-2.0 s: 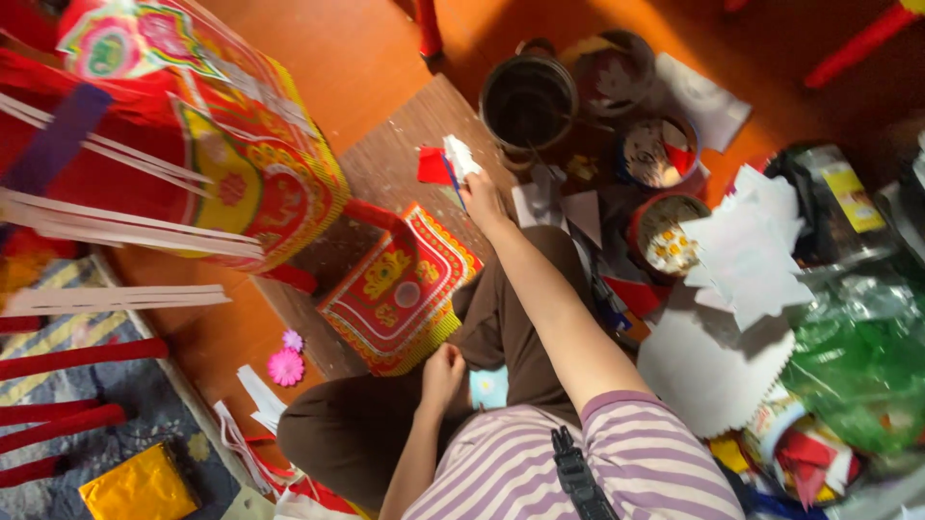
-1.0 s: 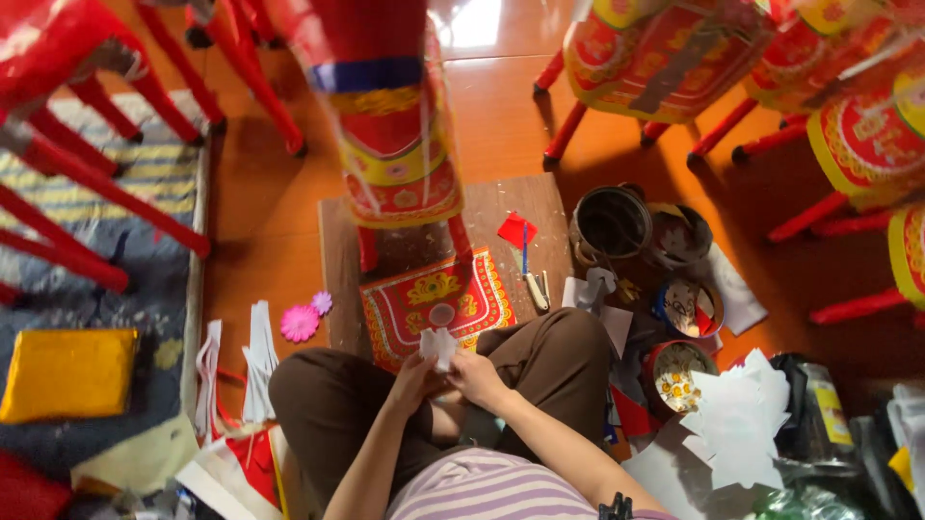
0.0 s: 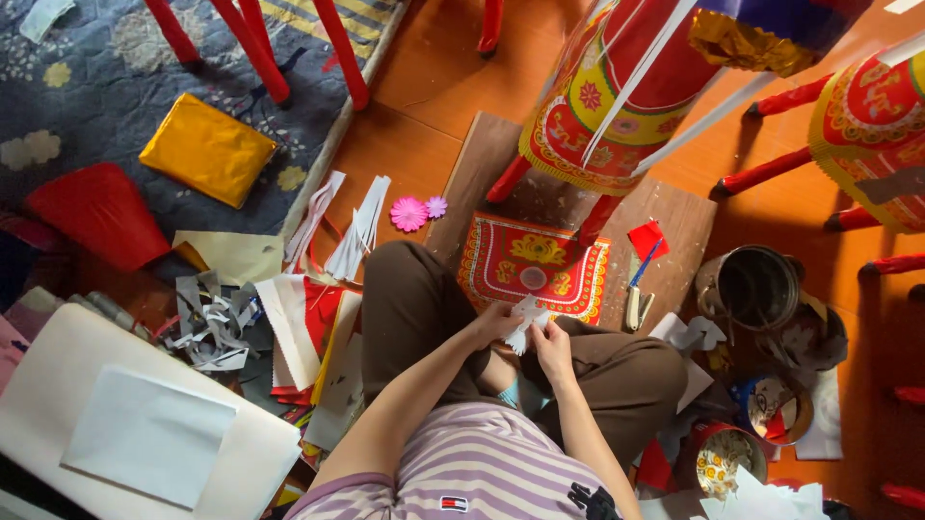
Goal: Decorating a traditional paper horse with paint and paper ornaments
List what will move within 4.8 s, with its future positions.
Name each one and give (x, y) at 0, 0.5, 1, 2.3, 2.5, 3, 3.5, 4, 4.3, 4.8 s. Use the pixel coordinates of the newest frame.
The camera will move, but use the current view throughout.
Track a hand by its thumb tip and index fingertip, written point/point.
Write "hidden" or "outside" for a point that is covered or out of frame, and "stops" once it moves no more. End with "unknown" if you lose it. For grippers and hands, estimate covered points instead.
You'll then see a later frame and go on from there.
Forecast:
white feathered paper face ornament: (526, 324) (522, 316) (621, 365) (806, 220) hidden outside outside outside stops
spare white feathered paper cutout: hidden hidden (468, 224) (446, 238) stops
left hand: (530, 319)/(531, 316) (519, 311)/(522, 314) (464, 234)/(467, 230) (682, 192)/(665, 183) (892, 30)/outside outside outside outside outside outside
right hand: (530, 323)/(531, 329) (534, 323)/(534, 322) (630, 350)/(630, 348) (689, 218)/(693, 213) (914, 39)/outside outside outside outside outside outside

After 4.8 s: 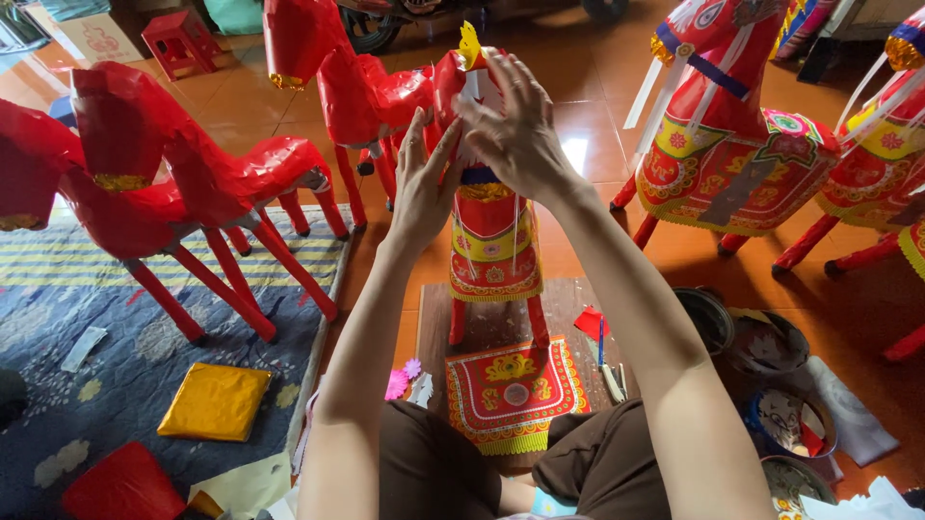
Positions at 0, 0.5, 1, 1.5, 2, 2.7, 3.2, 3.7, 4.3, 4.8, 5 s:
paper eye cutout: hidden hidden hidden hidden hidden hidden hidden (526, 372) (501, 396) (517, 396) (502, 393)
paper eye cutout: hidden hidden hidden hidden hidden (808, 427) (590, 394) (539, 374) (751, 446) (696, 459) (705, 471)
left hand: (460, 160)/(458, 120) (459, 196)/(460, 157) (446, 363)/(448, 336) (505, 454)/(505, 451) (505, 452)/(507, 448) (500, 450)/(502, 445) (586, 404)/(587, 388) (528, 388)/(526, 371) (499, 402)/(496, 402) (515, 401)/(510, 395) (498, 398)/(496, 396)
right hand: (472, 139)/(451, 94) (520, 201)/(510, 151) (662, 376)/(664, 368) (775, 482)/(772, 498) (790, 435)/(809, 425) (813, 432)/(816, 429) (600, 385)/(590, 386) (538, 376)/(537, 373) (749, 446)/(754, 452) (683, 454)/(697, 467) (699, 457)/(699, 469)

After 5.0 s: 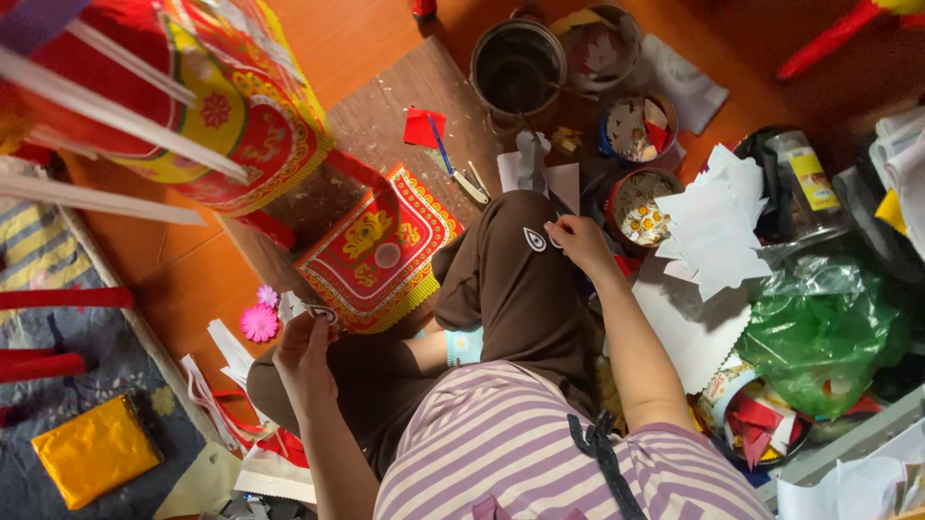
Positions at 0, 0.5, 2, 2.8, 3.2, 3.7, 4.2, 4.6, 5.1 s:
paper eye cutout: (322, 313) (98, 320) outside outside outside outside stops
paper eye cutout: (556, 235) (501, 185) outside outside outside outside stops
left hand: (323, 318)/(320, 317) (98, 308)/(89, 311) outside outside outside outside outside outside outside
right hand: (547, 228)/(551, 236) (507, 192)/(499, 176) outside outside outside outside outside outside (289, 134)/(266, 131)

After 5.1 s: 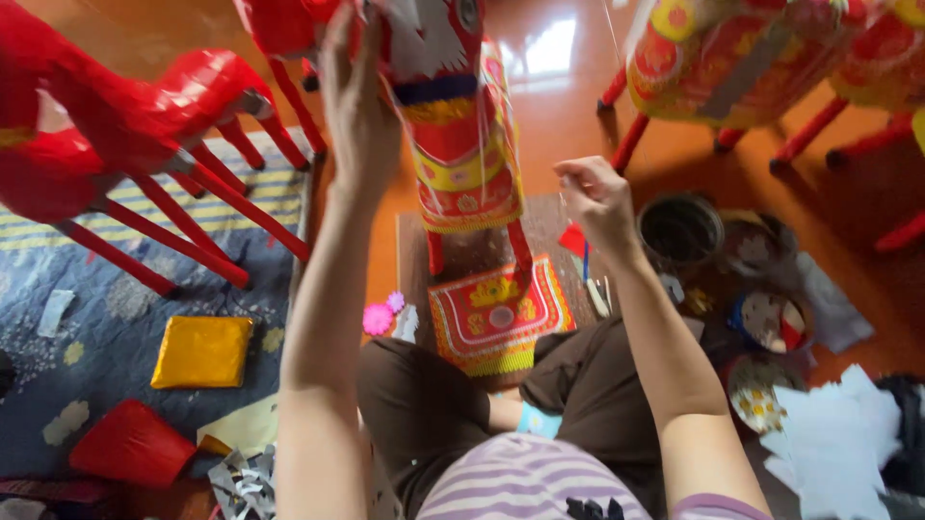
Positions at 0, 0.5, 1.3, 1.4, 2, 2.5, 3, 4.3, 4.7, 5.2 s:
decorated red paper horse: (455, 123) (455, 123) (455, 123) (455, 123) (455, 123) (482, 97) (491, 116) (494, 195) (501, 209) (515, 224)
blue pen: (585, 261) (585, 261) (612, 221) (601, 227) (603, 249) (598, 251) (656, 175) (633, 108) (525, 179) (357, 155)
left hand: (384, 55)/(370, 10) (422, 181)/(408, 155) (473, 214)/(420, 150) (459, 156)/(408, 109) (429, 87)/(378, 66) (455, 62)/(416, 39) (479, 124)/(436, 77) (492, 285)/(447, 204) (501, 284)/(454, 205) (503, 282)/(457, 206)
right hand: (566, 177)/(556, 169) (634, 290)/(625, 286) (606, 242)/(609, 244) (610, 237)/(609, 235) (616, 239)/(616, 236) (612, 243)/(610, 238) (677, 164)/(676, 165) (589, 82)/(591, 97) (455, 167)/(463, 158) (346, 150)/(401, 152)

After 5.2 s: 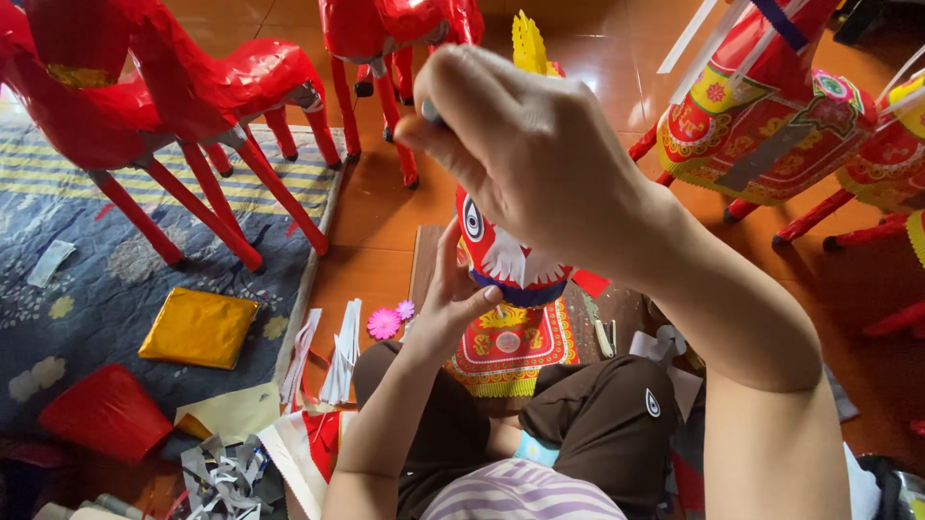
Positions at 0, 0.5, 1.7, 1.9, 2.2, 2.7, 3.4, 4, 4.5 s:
decorated red paper horse: (513, 246) (523, 211) (516, 167) (522, 174) (536, 154) (519, 140) stops
blue pen: (432, 110) hidden (629, 244) (615, 305) (626, 306) stops
thin dark glue stick: hidden hidden hidden hidden hidden (657, 303) (665, 117) (614, 3) outside
left hand: (499, 291)/(465, 216) (498, 278)/(468, 207) (477, 148)/(467, 110) (462, 131)/(453, 109) (470, 131)/(464, 101) (469, 194)/(447, 146) (446, 40)/(454, 3) outside outside
right hand: (402, 121)/(450, 131) (832, 121)/(794, 48) (646, 171)/(634, 197) (632, 276)/(630, 293) (621, 311)/(623, 304) (662, 327)/(665, 317) (692, 177)/(679, 165) (690, 43)/(686, 17) (692, 41)/(695, 17)

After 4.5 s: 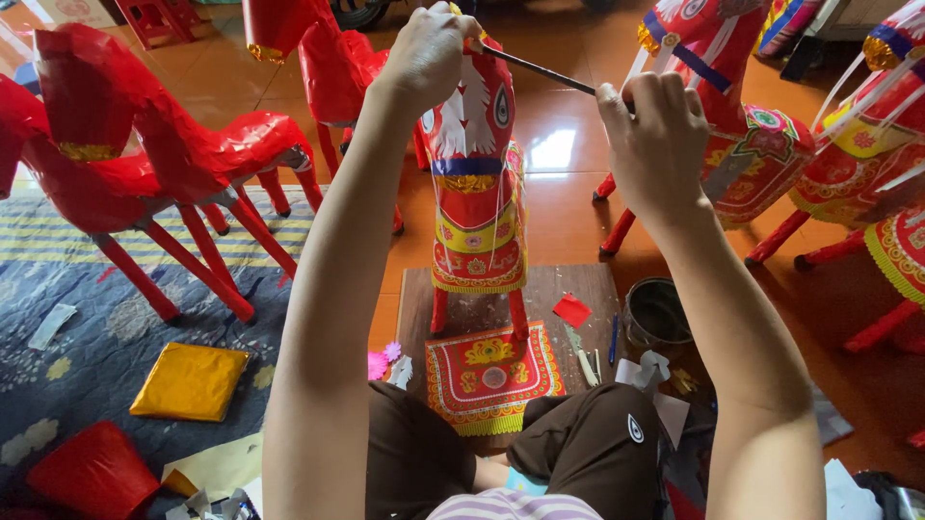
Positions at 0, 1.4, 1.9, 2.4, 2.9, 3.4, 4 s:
thin dark glue stick: (542, 71) (643, 316) hidden hidden hidden hidden hidden
right hand: (612, 102)/(609, 83) (638, 321)/(642, 310) (600, 350)/(602, 337) (581, 368)/(575, 361) (607, 440)/(603, 426) (694, 503)/(696, 499) (674, 507)/(692, 498)

